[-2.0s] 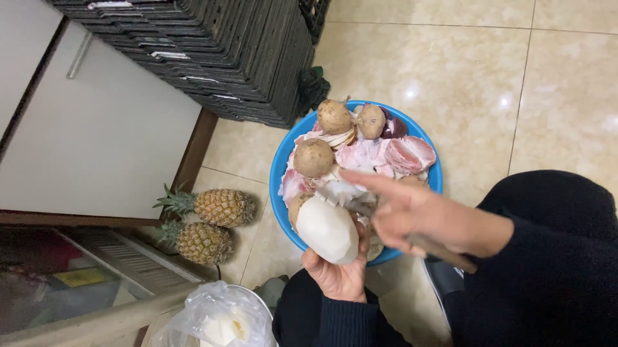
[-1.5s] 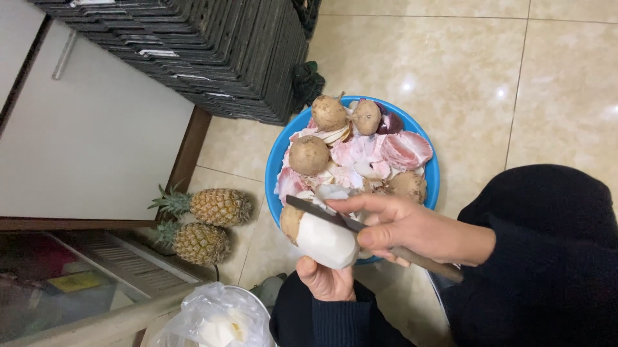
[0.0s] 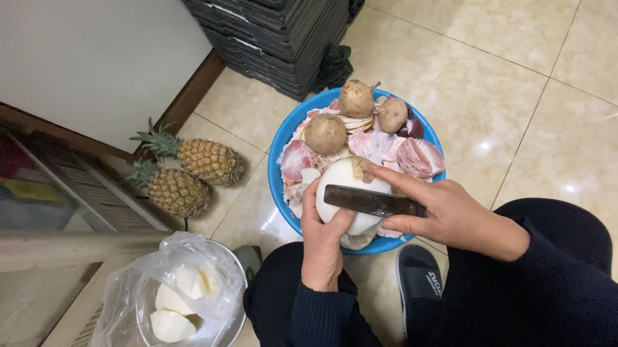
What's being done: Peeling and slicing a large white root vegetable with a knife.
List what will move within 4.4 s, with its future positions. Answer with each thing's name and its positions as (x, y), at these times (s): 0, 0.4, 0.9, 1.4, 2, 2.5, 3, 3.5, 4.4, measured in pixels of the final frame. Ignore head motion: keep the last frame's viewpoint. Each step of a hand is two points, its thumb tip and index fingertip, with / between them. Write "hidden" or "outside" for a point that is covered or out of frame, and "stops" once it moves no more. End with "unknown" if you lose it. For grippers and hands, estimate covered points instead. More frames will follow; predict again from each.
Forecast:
dark-bladed knife with wooden handle: (410, 207) (406, 207) (397, 195) (411, 172) (397, 214) (398, 214) (399, 211) (391, 200) (426, 174)
left hand: (349, 212)/(329, 178) (358, 215)/(326, 180) (358, 214)/(326, 180) (340, 233)/(322, 179) (342, 201)/(313, 176) (351, 209)/(318, 173) (353, 214)/(320, 175) (359, 211)/(322, 180) (344, 222)/(327, 173)
right hand: (388, 229)/(372, 170) (379, 227)/(365, 175) (389, 190)/(373, 172) (400, 156)/(386, 155) (377, 222)/(359, 175) (376, 230)/(354, 177) (374, 231)/(357, 182) (366, 217)/(362, 186) (410, 163)/(399, 121)

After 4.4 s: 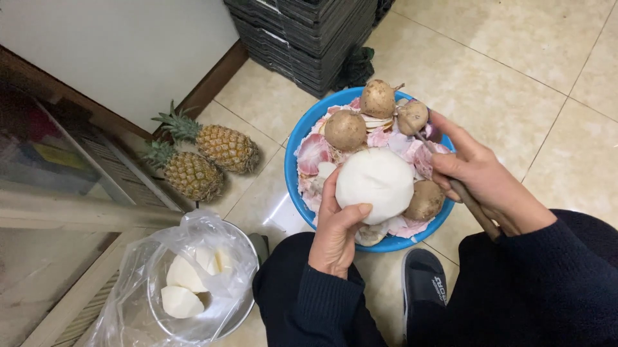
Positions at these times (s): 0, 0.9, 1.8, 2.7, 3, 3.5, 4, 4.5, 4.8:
large peeled white root vegetable: (375, 185) (380, 196) (390, 210) (396, 209) (396, 213) (398, 218) (368, 207) (361, 200) (360, 199)
dark-bladed knife with wooden handle: (449, 173) (440, 197) (447, 203) (470, 223) (459, 213) (465, 201) (445, 231) (439, 240) (436, 230)
left hand: (364, 213)/(348, 166) (384, 214)/(357, 171) (381, 233)/(364, 171) (386, 233)/(374, 183) (388, 237)/(375, 186) (386, 247)/(374, 192) (356, 224)/(344, 173) (350, 219)/(339, 176) (350, 217)/(337, 172)
right hand: (434, 161)/(425, 120) (414, 215)/(396, 167) (445, 201)/(413, 190) (451, 241)/(414, 184) (443, 226)/(414, 199) (456, 189)/(425, 183) (444, 244)/(412, 191) (411, 259)/(397, 190) (410, 245)/(395, 191)

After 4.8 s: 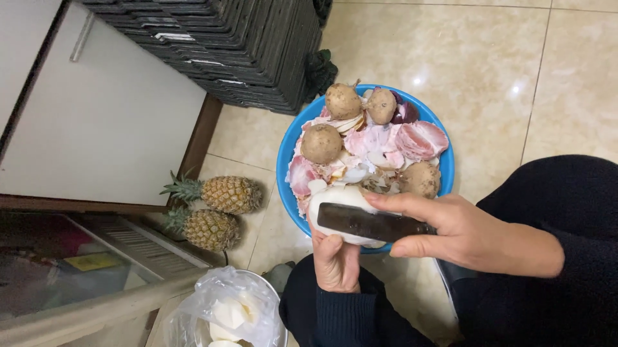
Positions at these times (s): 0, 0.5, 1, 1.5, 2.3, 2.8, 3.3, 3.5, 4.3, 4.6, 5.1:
dark-bladed knife with wooden handle: (421, 229) (417, 223) (416, 228) (417, 225) (422, 221) (408, 228) (408, 222) (405, 216) (404, 225) (403, 216) (401, 222)
left hand: (342, 237)/(321, 194) (340, 236)/(332, 194) (339, 230)/(331, 195) (338, 234)/(339, 202) (348, 221)/(342, 193) (355, 226)/(332, 180) (360, 231)/(327, 185) (360, 232)/(325, 184) (334, 216)/(338, 191) (334, 220)/(323, 190) (344, 218)/(324, 183)
right hand: (401, 252)/(370, 202) (407, 212)/(369, 186) (393, 250)/(367, 196) (405, 216)/(369, 190) (416, 202)/(397, 209) (400, 245)/(369, 192) (390, 240)/(367, 198) (397, 227)/(368, 198) (388, 241)/(366, 188) (383, 228)/(366, 200) (390, 223)/(361, 188)

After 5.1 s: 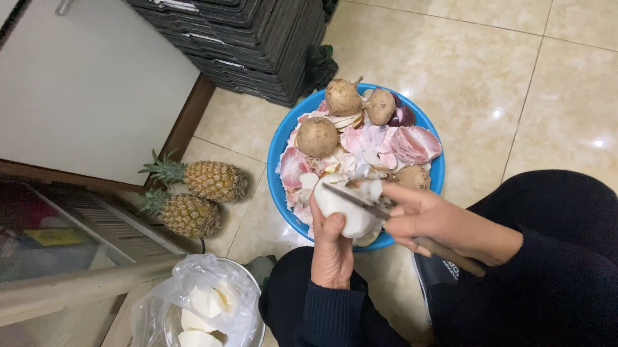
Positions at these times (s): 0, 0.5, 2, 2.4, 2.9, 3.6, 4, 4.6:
large peeled white root vegetable: (347, 207) (346, 206) (338, 206) (334, 207) (332, 209) (336, 208) (325, 210) (322, 205)
dark-bladed knife with wooden handle: (398, 224) (397, 218) (388, 219) (386, 218) (382, 215) (389, 204) (401, 183) (382, 229)
left hand: (341, 214)/(321, 177) (354, 226)/(324, 178) (316, 215)/(324, 189) (320, 220)/(323, 189) (316, 224)/(322, 190) (323, 223)/(322, 186) (292, 222)/(314, 186) (287, 215)/(306, 185)
right hand: (387, 223)/(361, 186) (380, 227)/(360, 195) (369, 236)/(353, 178) (374, 231)/(353, 183) (370, 224)/(350, 188) (380, 192)/(368, 181) (391, 164)/(381, 147) (361, 239)/(345, 186)

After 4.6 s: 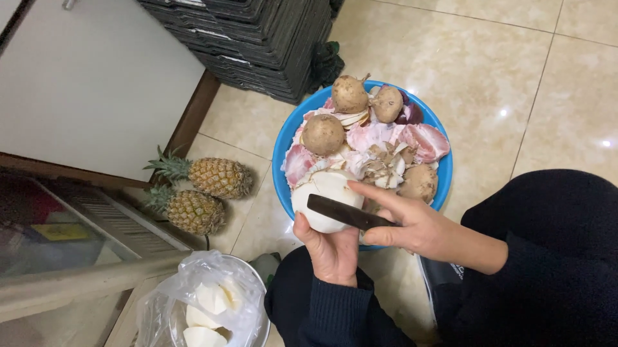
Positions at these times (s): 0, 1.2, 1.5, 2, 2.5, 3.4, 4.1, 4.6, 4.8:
large peeled white root vegetable: (327, 201) (332, 207) (342, 205) (350, 203) (353, 206) (348, 205) (351, 204) (343, 200) (338, 200)
dark-bladed knife with wooden handle: (388, 226) (413, 194) (402, 215) (409, 226) (406, 223) (426, 192) (399, 204) (409, 190) (402, 194)
left hand: (293, 210)/(311, 181) (301, 222)/(314, 183) (335, 224)/(328, 180) (349, 229)/(328, 176) (358, 233)/(331, 176) (340, 230)/(330, 175) (350, 230)/(331, 182) (314, 215)/(329, 179) (307, 212)/(322, 181)
right hand: (367, 235)/(351, 183) (398, 172)/(379, 145) (399, 231)/(371, 164) (387, 248)/(359, 198) (390, 241)/(363, 198) (406, 177)/(384, 152) (381, 216)/(361, 182) (397, 185)/(383, 164) (394, 204)/(376, 153)

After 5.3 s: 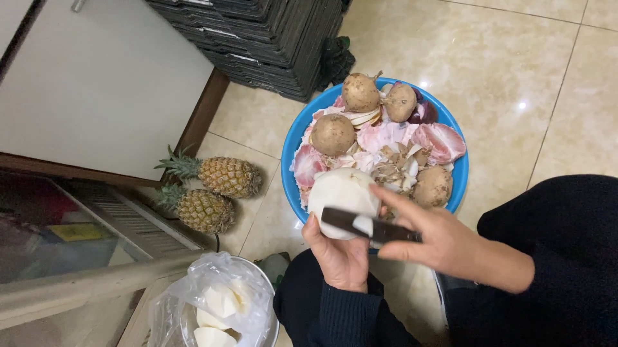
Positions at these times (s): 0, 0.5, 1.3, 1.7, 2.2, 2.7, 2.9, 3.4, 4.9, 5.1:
dark-bladed knife with wooden handle: (408, 234) (409, 225) (400, 211) (433, 187) (401, 233) (398, 224) (394, 214) (397, 209) (418, 187) (421, 199)
left hand: (311, 217)/(328, 187) (313, 225)/(330, 191) (330, 237)/(323, 193) (306, 226)/(323, 189) (301, 219)/(318, 186) (306, 220)/(319, 190) (305, 222)/(317, 188) (300, 223)/(316, 190) (305, 213)/(326, 188) (310, 219)/(330, 189)
right hand: (385, 254)/(373, 186) (389, 242)/(371, 186) (385, 214)/(368, 190) (416, 174)/(403, 164) (381, 252)/(366, 189) (374, 243)/(365, 185) (375, 231)/(362, 187) (381, 222)/(359, 184) (405, 174)/(397, 138) (406, 196)/(382, 162)

